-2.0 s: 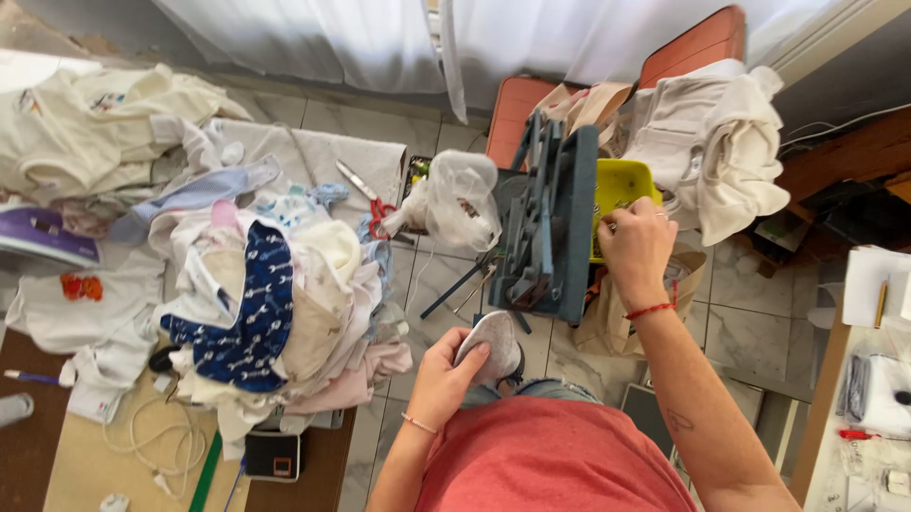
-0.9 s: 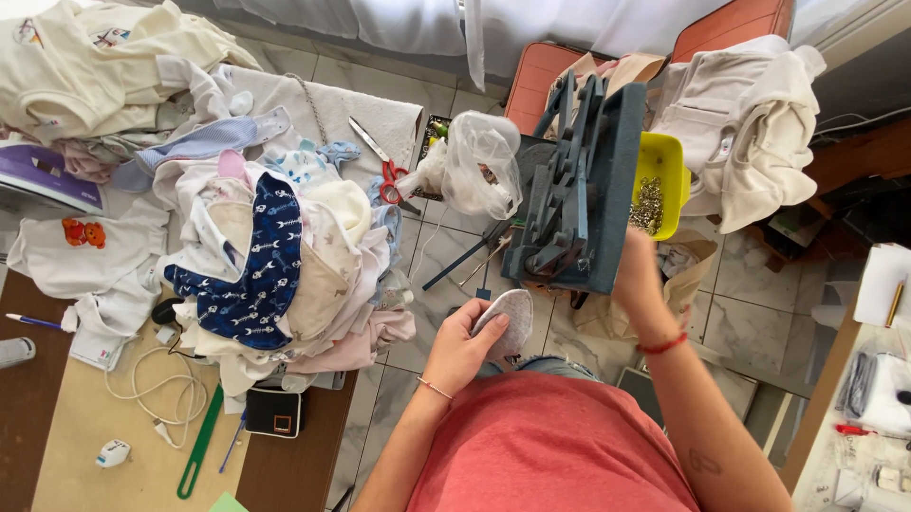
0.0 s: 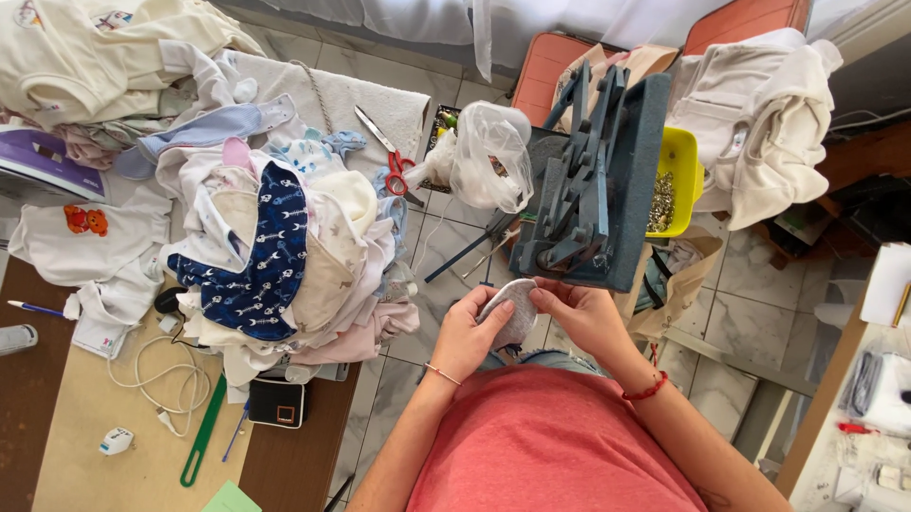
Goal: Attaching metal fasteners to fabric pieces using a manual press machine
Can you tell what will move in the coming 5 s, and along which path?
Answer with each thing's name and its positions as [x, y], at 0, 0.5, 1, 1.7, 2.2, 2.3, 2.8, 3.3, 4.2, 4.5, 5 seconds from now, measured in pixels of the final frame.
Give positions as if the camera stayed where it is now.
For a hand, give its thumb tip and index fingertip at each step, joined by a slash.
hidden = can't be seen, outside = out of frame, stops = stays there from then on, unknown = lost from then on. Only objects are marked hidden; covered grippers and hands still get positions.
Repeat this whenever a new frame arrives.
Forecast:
grey fabric bib: [512, 311] [515, 272] [511, 271] [520, 326] [511, 310] [506, 306] [518, 317] [502, 313] [518, 305] [518, 275] [518, 265]
left hand: [512, 303]/[512, 301] [513, 258]/[512, 262] [508, 261]/[507, 261] [517, 317]/[515, 315] [506, 305]/[508, 304] [506, 303]/[508, 302] [508, 302]/[511, 303] [496, 307]/[500, 308] [514, 293]/[518, 291] [517, 261]/[517, 264] [512, 255]/[510, 259]
right hand: [536, 295]/[531, 282] [555, 262]/[551, 254] [577, 260]/[580, 260] [652, 183]/[659, 188] [615, 227]/[618, 227] [612, 229]/[616, 231] [638, 180]/[644, 177] [617, 221]/[618, 232] [535, 293]/[534, 280] [557, 266]/[547, 257] [555, 273]/[555, 266]

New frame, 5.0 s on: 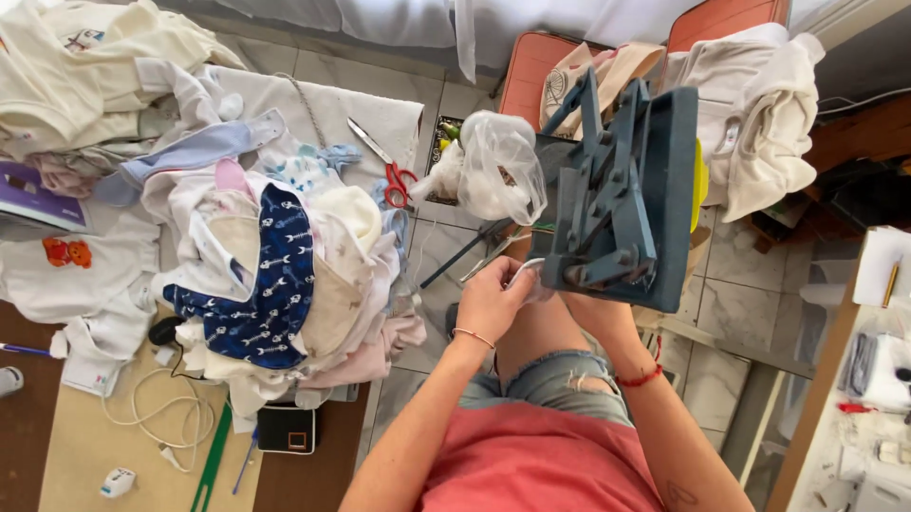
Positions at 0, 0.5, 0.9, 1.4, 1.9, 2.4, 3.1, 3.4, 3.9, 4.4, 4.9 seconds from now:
grey fabric bib: [531, 279] [530, 277] [514, 262] [535, 299] [552, 327] [577, 365] [615, 386] [651, 379] [693, 333] [657, 342] [663, 340]
left hand: [532, 274]/[528, 277] [531, 278]/[528, 279] [532, 276]/[530, 277] [536, 284]/[528, 282] [556, 326]/[553, 325] [590, 353]/[575, 349] [596, 373]/[614, 375] [645, 375]/[634, 368] [662, 366]/[661, 364] [662, 365]/[658, 362] [668, 376]/[666, 369]
right hand: [565, 282]/[565, 274] [577, 295]/[573, 285] [564, 276]/[559, 264] [557, 291]/[546, 277] [574, 324]/[566, 332] [590, 352]/[580, 347] [622, 384]/[627, 384] [655, 386]/[662, 384] [695, 381]/[695, 365] [684, 376]/[683, 364] [686, 378]/[682, 365]

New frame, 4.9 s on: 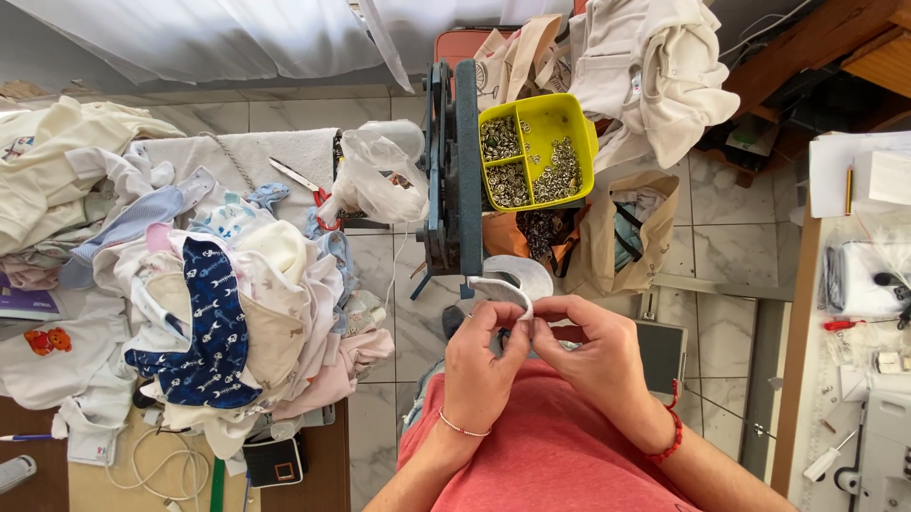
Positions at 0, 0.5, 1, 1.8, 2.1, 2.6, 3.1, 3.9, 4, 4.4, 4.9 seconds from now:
grey fabric bib: [512, 292] [499, 296] [501, 294] [492, 350] [500, 350] [500, 344] [511, 324] [517, 349] [512, 356] [511, 361] [477, 374]
left hand: [523, 325]/[524, 319] [514, 318]/[520, 325] [512, 325]/[516, 329] [538, 384]/[530, 385] [535, 381]/[530, 389] [535, 381]/[526, 389] [545, 372]/[538, 377] [519, 358]/[523, 323] [519, 365]/[525, 342] [513, 368]/[511, 367] [481, 396]/[480, 385]
right hand: [538, 323]/[530, 312] [528, 329]/[519, 316] [524, 332]/[519, 320] [563, 394]/[561, 391] [574, 388]/[571, 382] [564, 389]/[556, 386] [558, 381]/[550, 376] [556, 358]/[542, 359] [554, 355]/[540, 362] [546, 349]/[533, 366] [522, 348]/[519, 356]

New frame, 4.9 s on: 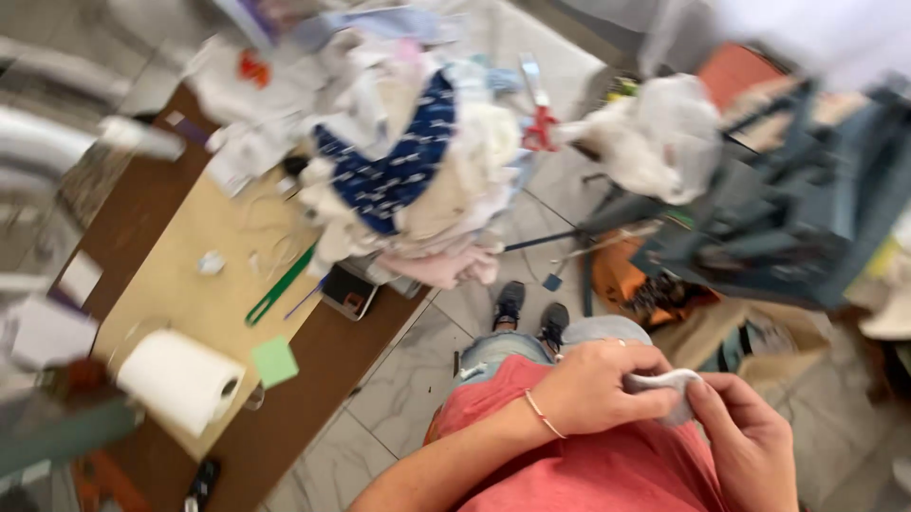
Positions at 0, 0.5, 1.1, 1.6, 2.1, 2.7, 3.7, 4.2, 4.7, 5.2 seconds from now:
grey fabric bib: [648, 373] [432, 382] [357, 262] [335, 278] [348, 257] [356, 245] [358, 241] [391, 260] [401, 274] [405, 279]
stack of baby bibs with a navy patterned one: [413, 159] [413, 159] [398, 142] [400, 33] [451, 5] [395, 105] stops
green thread snips: hidden hidden hidden hidden [449, 124] hidden [462, 278] [475, 295] [485, 309] [489, 316]
left hand: [671, 399]/[663, 387] [438, 387]/[436, 394] [358, 243]/[358, 243] [330, 279]/[330, 289] [347, 262]/[349, 271] [351, 241]/[350, 253] [351, 247]/[356, 265] [382, 277]/[392, 283] [398, 291]/[403, 300] [397, 293]/[407, 299]
right hand: [698, 386]/[684, 388] [489, 329]/[488, 340] [383, 150]/[414, 154] [398, 12]/[411, 35] [498, 6]/[513, 20] [502, 101]/[500, 111] [445, 273]/[430, 256] [443, 300]/[454, 283] [456, 313]/[468, 295] [454, 318]/[472, 303]

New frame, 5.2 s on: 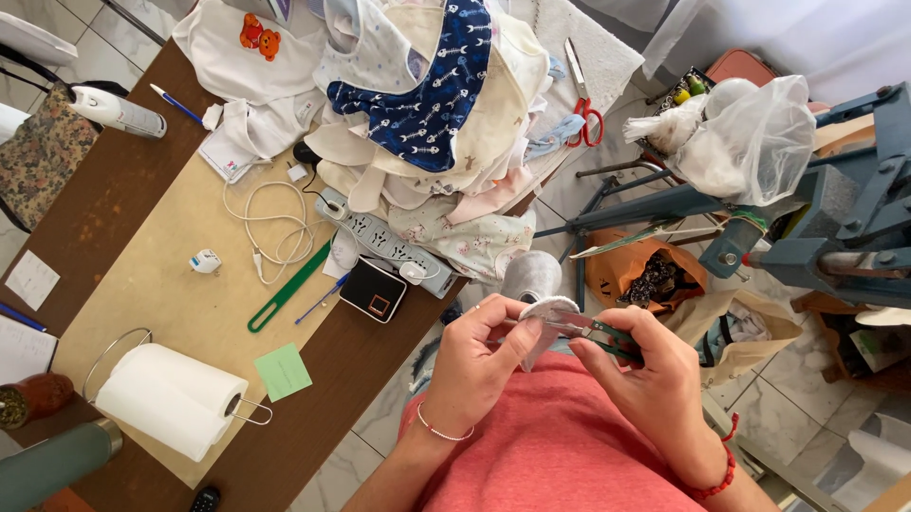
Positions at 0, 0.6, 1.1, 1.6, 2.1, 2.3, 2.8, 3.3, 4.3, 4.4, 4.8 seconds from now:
grey fabric bib: [541, 306] [550, 302] [554, 305] [547, 327] [538, 306] [542, 297] [540, 298] [552, 316] [562, 310] [560, 311] [553, 307]
green thread snips: [601, 336] [595, 347] [597, 349] [728, 323] [590, 353] [585, 346] [573, 341] [671, 303] [617, 355] [621, 362] [612, 361]
left hand: [537, 322]/[543, 328] [539, 318]/[542, 330] [549, 324]/[547, 331] [534, 352]/[538, 357] [536, 327]/[543, 329] [538, 326]/[543, 323] [540, 325]/[540, 329] [539, 364]/[540, 368] [541, 336]/[555, 348] [549, 344]/[560, 350] [557, 352]/[563, 355]
right hand: [577, 343]/[600, 326] [573, 348]/[595, 360] [576, 351]/[588, 366] [688, 318]/[713, 351] [565, 361]/[585, 377] [560, 351]/[592, 371] [564, 346]/[578, 374] [657, 302]/[665, 344] [568, 357]/[569, 354] [573, 360]/[574, 359] [576, 370]/[582, 363]

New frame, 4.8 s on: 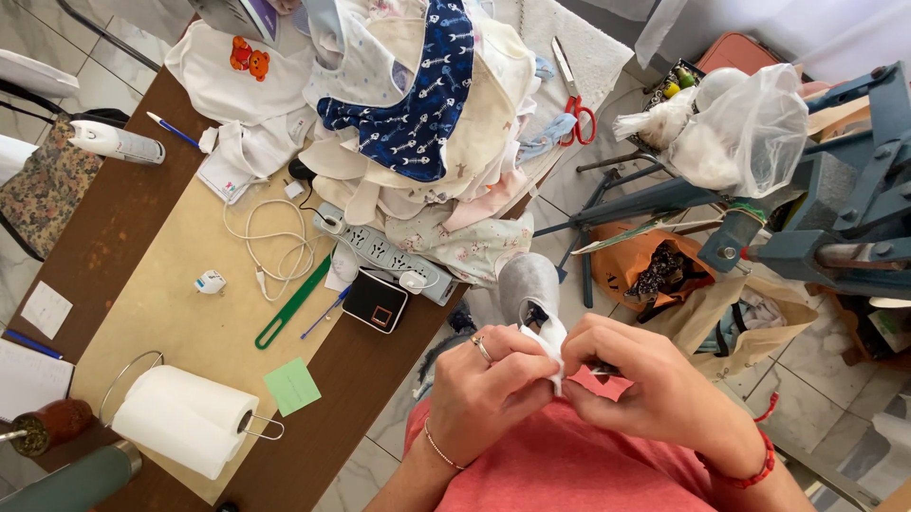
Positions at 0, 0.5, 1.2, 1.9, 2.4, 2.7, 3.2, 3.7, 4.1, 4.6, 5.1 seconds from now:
grey fabric bib: [538, 320] [556, 321] [553, 303] [539, 296] [532, 303] [534, 307] [539, 336] [527, 308] [537, 313] stops
green thread snips: [604, 370] [619, 361] [623, 352] [612, 352] [605, 358] [607, 355] [602, 326] [600, 322] [595, 351] [603, 346] [602, 345]
left hand: [545, 364]/[549, 368] [549, 360]/[541, 353] [548, 340]/[544, 335] [538, 336]/[517, 322] [531, 335]/[533, 340] [532, 335]/[534, 337] [549, 363]/[538, 358] [529, 324]/[529, 313] stops
right hand: [564, 382]/[569, 375] [563, 368]/[561, 359] [561, 343]/[567, 335] [556, 339]/[558, 327] [561, 342]/[555, 338] [559, 339]/[553, 332] [558, 336]/[567, 334] [608, 329]/[587, 298] [571, 359]/[576, 335] [572, 348]/[583, 333] [572, 347]/[586, 334]

